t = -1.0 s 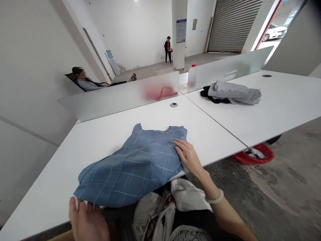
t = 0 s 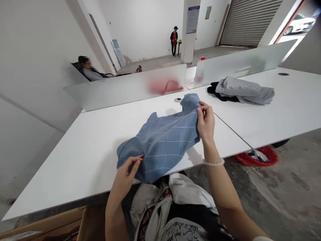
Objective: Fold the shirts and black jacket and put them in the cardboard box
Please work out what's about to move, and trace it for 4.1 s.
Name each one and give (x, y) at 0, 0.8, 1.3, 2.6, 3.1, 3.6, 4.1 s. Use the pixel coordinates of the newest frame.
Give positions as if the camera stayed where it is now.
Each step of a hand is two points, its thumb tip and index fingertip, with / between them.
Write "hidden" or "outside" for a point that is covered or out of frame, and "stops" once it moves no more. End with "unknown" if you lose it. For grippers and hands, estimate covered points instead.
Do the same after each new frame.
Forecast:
blue checked shirt: (160, 142) (172, 139) (173, 141) (160, 92) (153, 132) (147, 157) (153, 154)
left hand: (139, 162)/(141, 161) (175, 156)/(179, 156) (181, 184)/(186, 185) (140, 64)/(134, 64) unknown
right hand: (200, 110)/(197, 110) (178, 142)/(174, 137) (160, 153)/(161, 145) (175, 121)/(171, 120) unknown

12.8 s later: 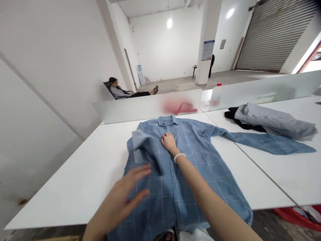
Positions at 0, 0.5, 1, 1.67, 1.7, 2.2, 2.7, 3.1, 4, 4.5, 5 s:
blue checked shirt: (176, 174) (171, 175) (170, 173) (171, 168) (170, 168) (171, 166) (174, 164) (176, 165) (170, 167) (173, 166) (173, 169)
left hand: (140, 184)/(142, 173) (138, 160)/(141, 158) (138, 152)/(141, 150) (132, 145)/(134, 147) (130, 145)/(133, 147) (168, 161)/(171, 157) (187, 175)/(191, 169) (147, 144)/(161, 141) (155, 187)/(159, 168) (146, 158)/(146, 156) (133, 166)/(137, 161)
right hand: (162, 139)/(162, 139) (161, 136)/(161, 136) (174, 147)/(172, 147) (208, 168)/(207, 161) (213, 166)/(211, 160) (278, 147)/(282, 148) (289, 112)/(288, 103) (199, 130)/(187, 129) (203, 138)/(201, 133) (208, 137)/(206, 132) (211, 137)/(206, 133)

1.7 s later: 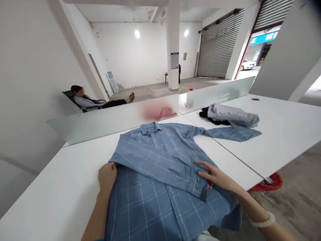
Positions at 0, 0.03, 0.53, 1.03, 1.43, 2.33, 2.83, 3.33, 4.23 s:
blue checked shirt: (165, 179) (164, 179) (164, 177) (167, 174) (171, 176) (162, 177) (166, 176) (166, 180) (160, 180)
left hand: (114, 165)/(117, 166) (112, 165)/(116, 166) (161, 173)/(163, 166) (183, 182)/(184, 174) (135, 159)/(149, 152) (152, 209)/(152, 184) (137, 177)/(136, 174) (120, 191)/(124, 183) (128, 209)/(122, 195)
right hand: (200, 169)/(197, 161) (204, 166)/(200, 159) (242, 136)/(244, 136) (245, 108)/(242, 101) (190, 135)/(178, 136) (188, 139)/(185, 135) (192, 137)/(189, 133) (194, 137)/(189, 134) (174, 129)/(174, 127)

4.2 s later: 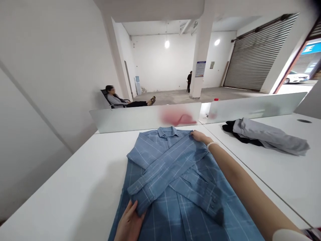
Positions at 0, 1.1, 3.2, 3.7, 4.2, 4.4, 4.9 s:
blue checked shirt: (171, 184) (173, 183) (179, 210) (188, 237) (174, 181) (173, 173) (173, 170)
left hand: (139, 201)/(135, 187) (130, 198)/(136, 189) unknown
right hand: (192, 136)/(191, 135) (189, 140)/(189, 136) outside (302, 240)/(291, 227) unknown

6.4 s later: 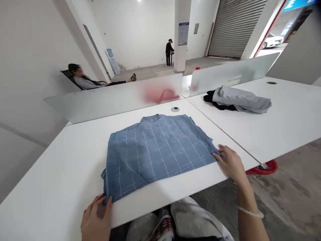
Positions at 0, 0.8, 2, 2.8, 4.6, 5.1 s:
blue checked shirt: (158, 153) (159, 157) (160, 157) (157, 159) (172, 166) (144, 171)
left hand: (109, 198)/(107, 197) (96, 203)/(96, 203) (130, 186)/(130, 175) (222, 172)/(209, 153) (155, 162)/(157, 154) (89, 193)/(104, 179)
right hand: (215, 153)/(217, 152) (223, 154)/(225, 158) (219, 152)/(216, 147) (219, 151)/(218, 149) unknown

